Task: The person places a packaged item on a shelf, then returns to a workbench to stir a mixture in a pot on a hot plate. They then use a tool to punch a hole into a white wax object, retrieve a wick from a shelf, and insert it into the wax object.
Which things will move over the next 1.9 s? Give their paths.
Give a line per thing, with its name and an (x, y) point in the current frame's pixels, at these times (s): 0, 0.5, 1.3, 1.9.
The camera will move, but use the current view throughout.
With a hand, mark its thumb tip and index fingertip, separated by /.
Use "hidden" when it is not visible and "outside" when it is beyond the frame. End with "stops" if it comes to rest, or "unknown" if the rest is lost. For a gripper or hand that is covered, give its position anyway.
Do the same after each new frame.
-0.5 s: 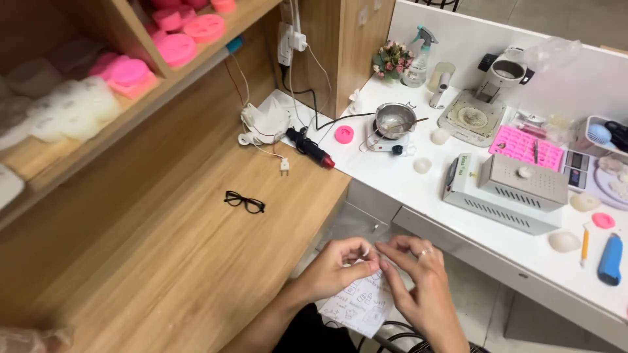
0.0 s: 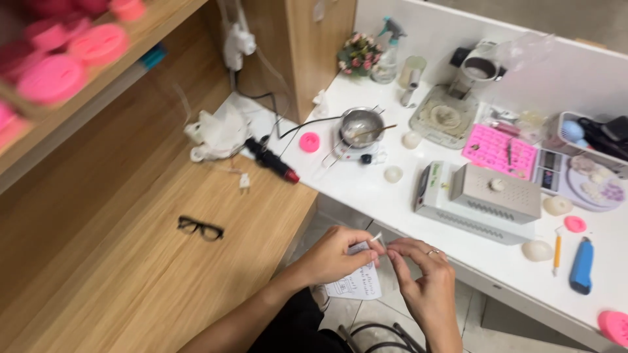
small plastic packet with handwritten paper label: (355, 275) (380, 195) (321, 285) (301, 265)
left hand: (375, 255)/(379, 252) (388, 182)/(391, 184) (335, 272)/(334, 272) (325, 277)/(323, 277)
right hand: (393, 254)/(394, 248) (402, 186)/(400, 185) (372, 256)/(369, 255) (351, 247)/(350, 246)

